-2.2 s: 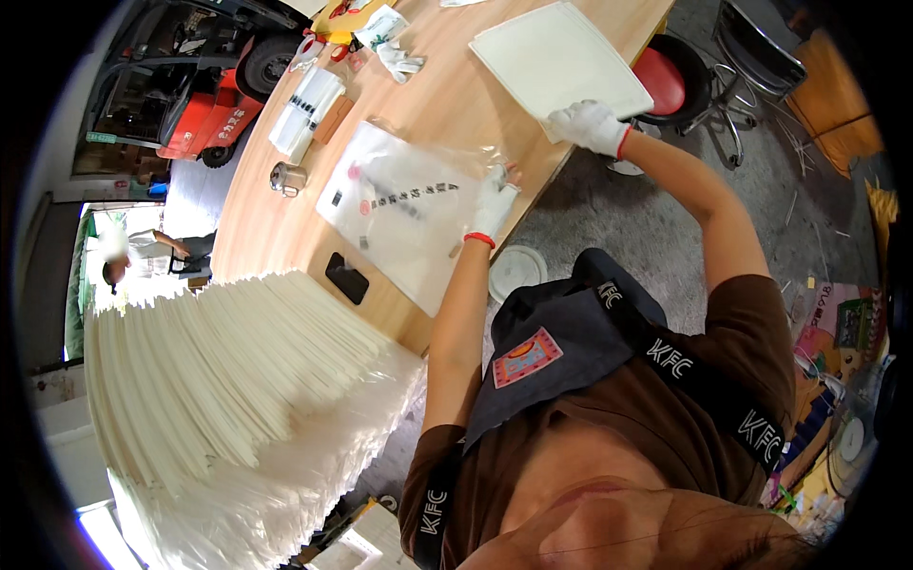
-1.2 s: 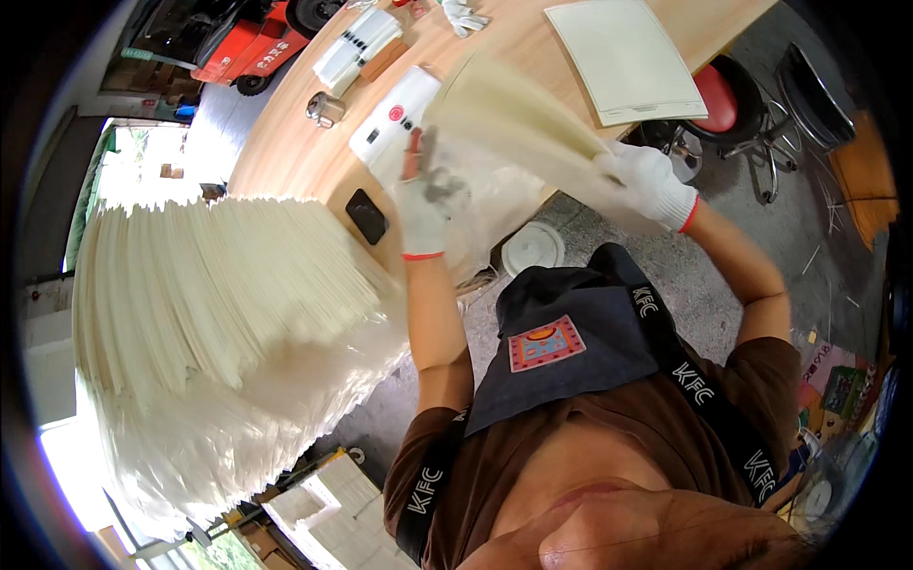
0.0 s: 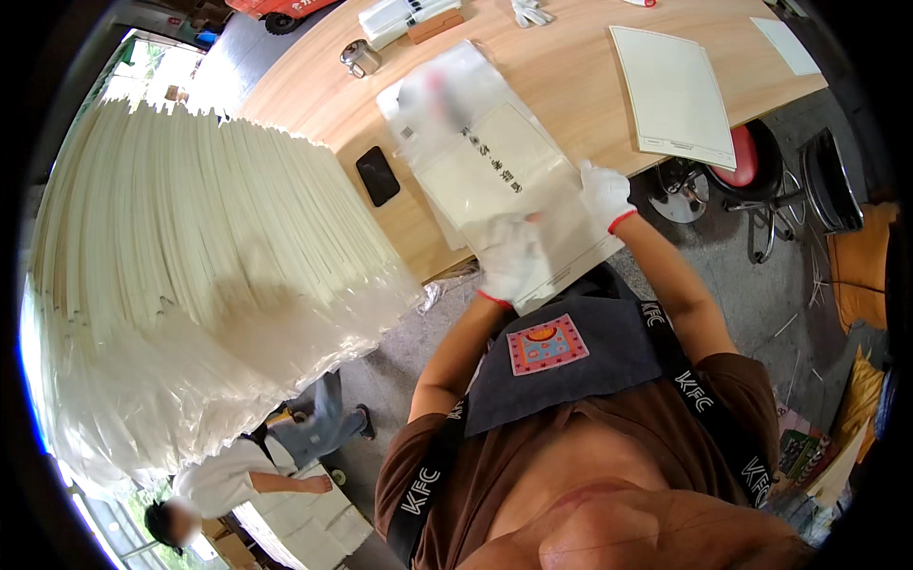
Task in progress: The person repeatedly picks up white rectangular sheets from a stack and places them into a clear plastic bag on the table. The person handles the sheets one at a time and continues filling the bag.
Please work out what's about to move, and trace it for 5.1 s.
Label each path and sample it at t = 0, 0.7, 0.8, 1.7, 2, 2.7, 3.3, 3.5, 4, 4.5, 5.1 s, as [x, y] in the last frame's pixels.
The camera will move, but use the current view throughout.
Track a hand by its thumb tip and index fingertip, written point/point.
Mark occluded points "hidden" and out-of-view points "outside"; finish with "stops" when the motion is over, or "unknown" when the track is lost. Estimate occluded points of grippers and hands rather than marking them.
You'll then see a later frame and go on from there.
white rectangular sheet: [516, 207] [505, 184] [504, 185] [44, 295] [60, 304] hidden hidden hidden hidden hidden hidden
white rectangular sheet: [673, 94] [673, 94] [673, 94] [673, 94] [673, 94] [673, 94] [673, 94] [673, 94] [673, 94] [693, 128] [651, 159]
clear printed plastic bag: [496, 174] [505, 192] [505, 193] [52, 306] [67, 326] hidden hidden hidden hidden hidden hidden
clear printed plastic bag: [425, 103] [425, 103] [425, 103] [425, 103] [425, 103] [474, 137] [485, 132] [478, 123] [477, 134] [494, 145] [502, 165]
left hand: [521, 235]/[520, 220] [484, 317]/[483, 317] [481, 315]/[478, 316] unknown
right hand: [581, 185]/[583, 173] [626, 284]/[632, 287] [627, 275]/[632, 277] [120, 58]/[144, 79] [36, 221]/[43, 237] [554, 182]/[549, 198] [536, 165]/[546, 162] [528, 157]/[521, 145] [602, 170]/[602, 149] [630, 174]/[637, 169] [624, 179]/[622, 179]

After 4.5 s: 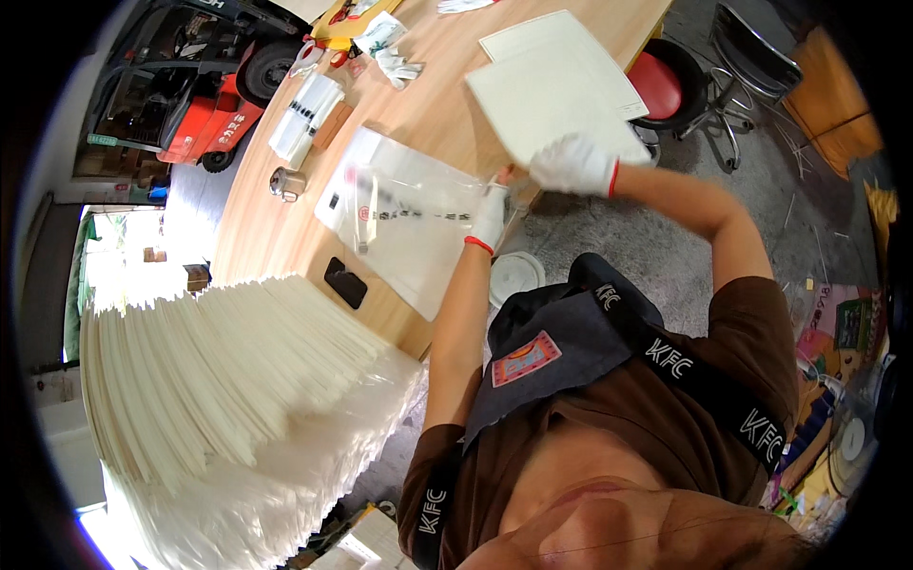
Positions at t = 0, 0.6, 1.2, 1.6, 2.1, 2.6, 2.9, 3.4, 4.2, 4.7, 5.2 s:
white rectangular sheet: [553, 117] [530, 172] [395, 258] [409, 240] [446, 257] [454, 265] [445, 236] [313, 258] [138, 457] hidden hidden
clear printed plastic bag: [421, 214] [432, 232] [388, 255] [409, 222] [436, 226] [467, 263] [459, 241] [342, 253] [146, 473] hidden hidden
clear printed plastic bag: hidden [370, 192] [370, 192] [370, 192] [370, 192] [370, 192] [370, 192] [370, 192] [370, 192] [398, 217] [403, 210]
left hand: [514, 179]/[517, 175] [549, 232]/[531, 190] [444, 260]/[428, 233] [490, 220]/[496, 204] [465, 288]/[463, 283] [479, 357]/[474, 359] [481, 356]/[476, 356] [378, 341]/[367, 351] [254, 561]/[231, 562] [458, 233]/[455, 231] [368, 210]/[368, 205]
right hand: [547, 177]/[553, 168] [543, 186]/[545, 184] [511, 218]/[509, 210] [468, 229]/[464, 208] [519, 203]/[519, 196] [572, 284]/[583, 280] [581, 252]/[591, 251] [446, 244]/[432, 253] [129, 418]/[162, 410] [477, 218]/[486, 232] [451, 219]/[463, 212]

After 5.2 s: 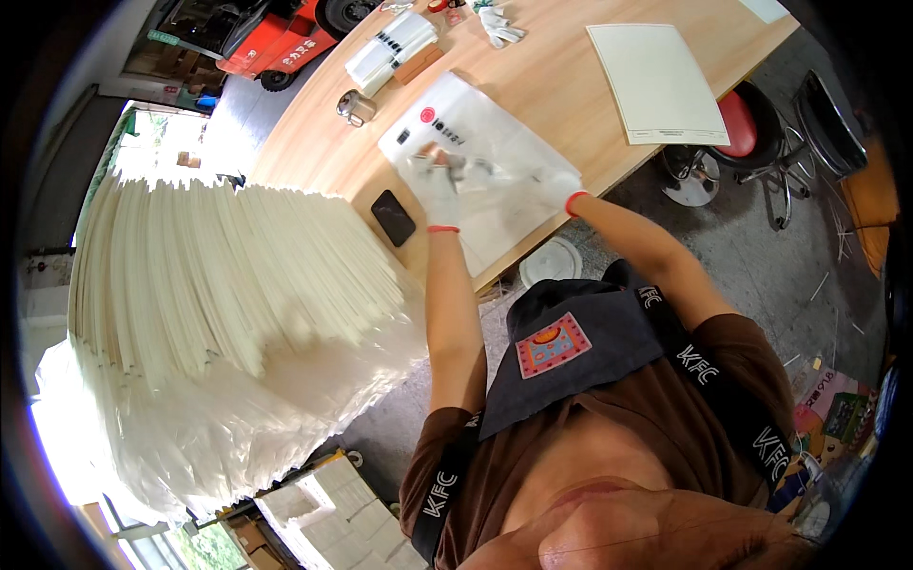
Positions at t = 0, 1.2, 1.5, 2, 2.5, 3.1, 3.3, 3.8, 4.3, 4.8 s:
white rectangular sheet: [656, 84] [655, 97] [635, 150] [614, 155] [484, 199] [497, 189] [500, 215] [520, 228] [515, 196] [271, 204]
clear printed plastic bag: [474, 164] [483, 170] [483, 186] [481, 207] [443, 212] [471, 168] [485, 188] [527, 232] [523, 206] [322, 191]
left hand: [441, 153]/[443, 148] [593, 150]/[600, 155] [588, 175]/[594, 172] [587, 196]/[577, 160] [516, 222]/[506, 177] [562, 202]/[563, 191] [550, 240]/[550, 232] [527, 335]/[520, 336] [503, 311]/[502, 311] [282, 367]/[258, 356]
right hand: [518, 186]/[530, 183] [673, 163]/[656, 140] [670, 181]/[666, 167] [624, 172]/[622, 168] [589, 206]/[587, 197] [539, 219]/[532, 196] [575, 214]/[569, 192] [639, 279]/[647, 280] [624, 227]/[622, 225] [442, 165]/[421, 169]

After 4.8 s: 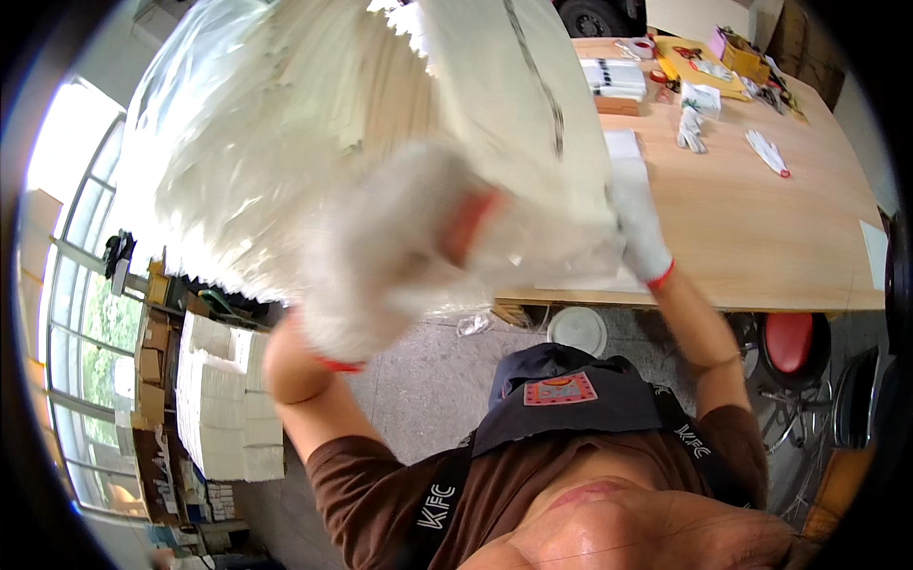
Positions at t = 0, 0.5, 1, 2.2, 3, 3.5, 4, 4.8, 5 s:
white rectangular sheet: [521, 100] [197, 107] hidden hidden hidden hidden hidden hidden hidden
clear printed plastic bag: [521, 128] [185, 130] hidden hidden hidden hidden hidden hidden hidden
white work glove with red cuff: hidden hidden hidden hidden hidden hidden hidden [647, 259] [678, 219]
left hand: [458, 195]/[439, 173] [111, 165]/[105, 168] [533, 269]/[546, 249] [623, 272]/[641, 259] [549, 262]/[572, 266] [628, 236]/[645, 240] [581, 255]/[599, 256] [599, 271]/[612, 267] [580, 251]/[581, 245]
right hand: [604, 187]/[582, 178] outside/[272, 11] [577, 226]/[548, 230] [676, 232]/[654, 232] [723, 210]/[716, 209] [661, 227]/[649, 226] [744, 200]/[732, 199] [709, 223]/[700, 234] [711, 181]/[702, 191]

